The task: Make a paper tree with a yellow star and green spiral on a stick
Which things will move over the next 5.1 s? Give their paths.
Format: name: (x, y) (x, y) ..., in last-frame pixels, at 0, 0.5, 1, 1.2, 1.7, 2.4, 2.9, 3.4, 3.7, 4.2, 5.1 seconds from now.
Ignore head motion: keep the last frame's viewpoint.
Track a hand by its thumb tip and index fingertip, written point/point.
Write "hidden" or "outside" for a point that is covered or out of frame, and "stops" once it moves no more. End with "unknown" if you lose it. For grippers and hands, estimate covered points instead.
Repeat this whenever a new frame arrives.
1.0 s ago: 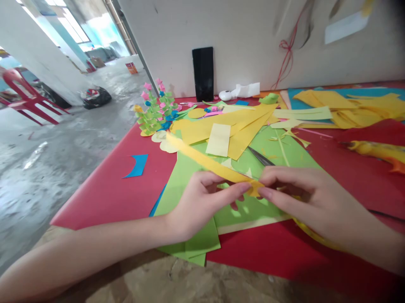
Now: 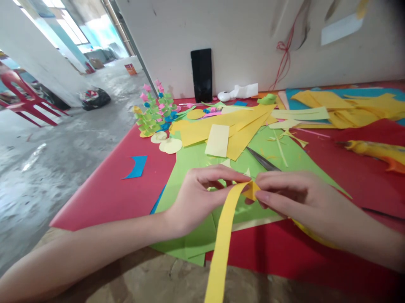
left hand: (246, 188)/(252, 182) (251, 187)/(246, 182) (246, 190)/(253, 185) (245, 190)/(257, 187) (245, 186)/(256, 185) (252, 195)/(245, 170) (259, 203)/(253, 213) (255, 208)/(261, 229) (259, 204)/(248, 215) (258, 205)/(250, 214) (248, 195)/(257, 193)
right hand: (252, 191)/(264, 214) (254, 192)/(257, 211) (254, 190)/(271, 216) (252, 188)/(269, 212) (254, 186)/(262, 206) (254, 195)/(268, 206) (254, 189)/(267, 206) (253, 200)/(266, 219) (253, 197)/(269, 214) (254, 194)/(271, 210) (252, 191)/(261, 205)

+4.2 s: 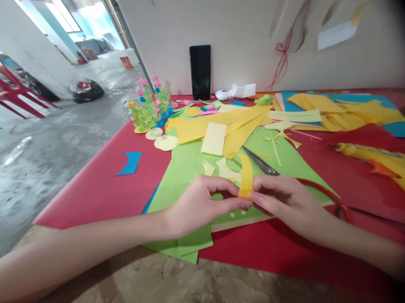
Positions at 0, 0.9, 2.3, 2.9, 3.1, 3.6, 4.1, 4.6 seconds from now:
left hand: (252, 204)/(244, 212) (243, 193)/(251, 192) (242, 187)/(242, 190) (244, 190)/(243, 186) (242, 191)/(244, 187) (241, 195)/(255, 189) (240, 191)/(240, 200) (242, 194)/(243, 194)
right hand: (249, 192)/(264, 209) (247, 190)/(255, 203) (246, 194)/(248, 211) (244, 192)/(251, 215) (244, 192)/(256, 217) (251, 188)/(260, 216) (245, 196)/(257, 211) (246, 188)/(258, 208)

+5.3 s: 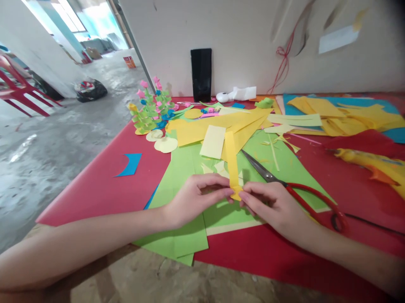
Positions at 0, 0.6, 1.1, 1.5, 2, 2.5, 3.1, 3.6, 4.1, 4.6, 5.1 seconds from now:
yellow paper strip with a folded knot: (235, 190) (240, 190) (240, 190) (240, 192) (238, 195) (235, 192) (238, 208) (235, 194) (239, 187) (239, 192) (239, 192)
left hand: (235, 193)/(239, 193) (240, 198)/(235, 190) (239, 198)/(234, 204) (238, 200)/(235, 206) (239, 208)/(239, 220) (234, 196)/(227, 211) (231, 187)/(221, 209) (235, 194)/(235, 197) (234, 187)/(237, 187) (236, 190)/(240, 190) (237, 193)/(239, 190)
right hand: (239, 194)/(245, 213) (241, 194)/(247, 206) (242, 196)/(250, 208) (242, 197)/(251, 213) (239, 200)/(249, 214) (248, 197)/(238, 202) (246, 206)/(242, 211) (240, 202)/(246, 214) (244, 200)/(246, 186) (246, 201)/(249, 195) (243, 201)/(249, 209)

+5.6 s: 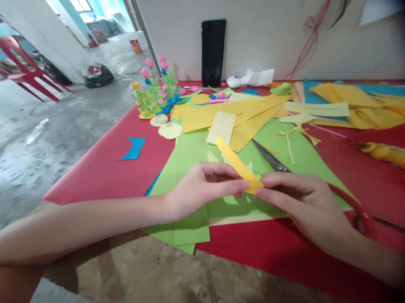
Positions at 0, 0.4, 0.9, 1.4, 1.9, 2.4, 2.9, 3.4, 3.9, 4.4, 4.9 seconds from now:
yellow paper strip with a folded knot: (251, 183) (247, 182) (247, 184) (250, 193) (255, 190) (252, 183) (250, 181) (254, 193) (257, 185) (252, 183) (249, 187)
left hand: (248, 187)/(253, 187) (248, 189)/(246, 191) (249, 189)/(247, 185) (246, 193)/(257, 190) (244, 186)/(254, 189) (251, 192)/(250, 191) (247, 189)/(253, 184) (252, 208)/(258, 185) (244, 192)/(254, 188) (250, 192)/(251, 194) (249, 195)/(247, 193)
right hand: (254, 193)/(256, 204) (250, 191)/(255, 203) (246, 194)/(257, 210) (252, 197)/(254, 211) (253, 187)/(256, 210) (253, 188)/(259, 206) (251, 188)/(260, 206) (258, 187)/(251, 196) (254, 191)/(251, 200) (253, 194)/(260, 213) (253, 192)/(261, 209)

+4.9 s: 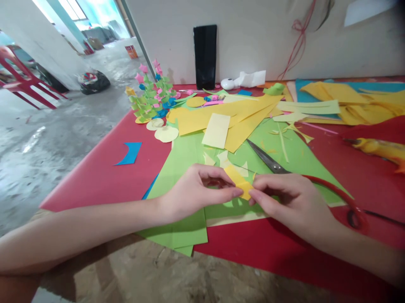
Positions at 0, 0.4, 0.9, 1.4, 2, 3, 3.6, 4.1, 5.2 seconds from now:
yellow paper strip with a folded knot: (244, 187) (240, 191) (241, 192) (240, 187) (240, 187) (240, 186) (247, 194) (248, 198) (242, 191)
left hand: (244, 194)/(242, 192) (247, 200)/(242, 199) (246, 196)/(244, 198) (244, 191)/(241, 189) (245, 188)/(246, 189) (241, 190)/(244, 190) (240, 190)/(244, 190) (244, 196)/(240, 198) (247, 202)/(248, 217)
right hand: (248, 192)/(257, 208) (244, 202)/(258, 219) (246, 200)/(261, 217) (243, 199)/(249, 212) (246, 198)/(248, 188) (246, 193)/(255, 210) (248, 193)/(250, 209) (248, 192)/(261, 210) (251, 189)/(256, 200)

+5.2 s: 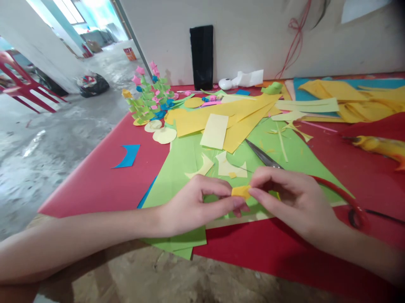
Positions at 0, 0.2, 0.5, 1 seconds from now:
left hand: (246, 203)/(247, 219) (245, 203)/(247, 217) (244, 203)/(245, 218) (239, 198)/(236, 199)

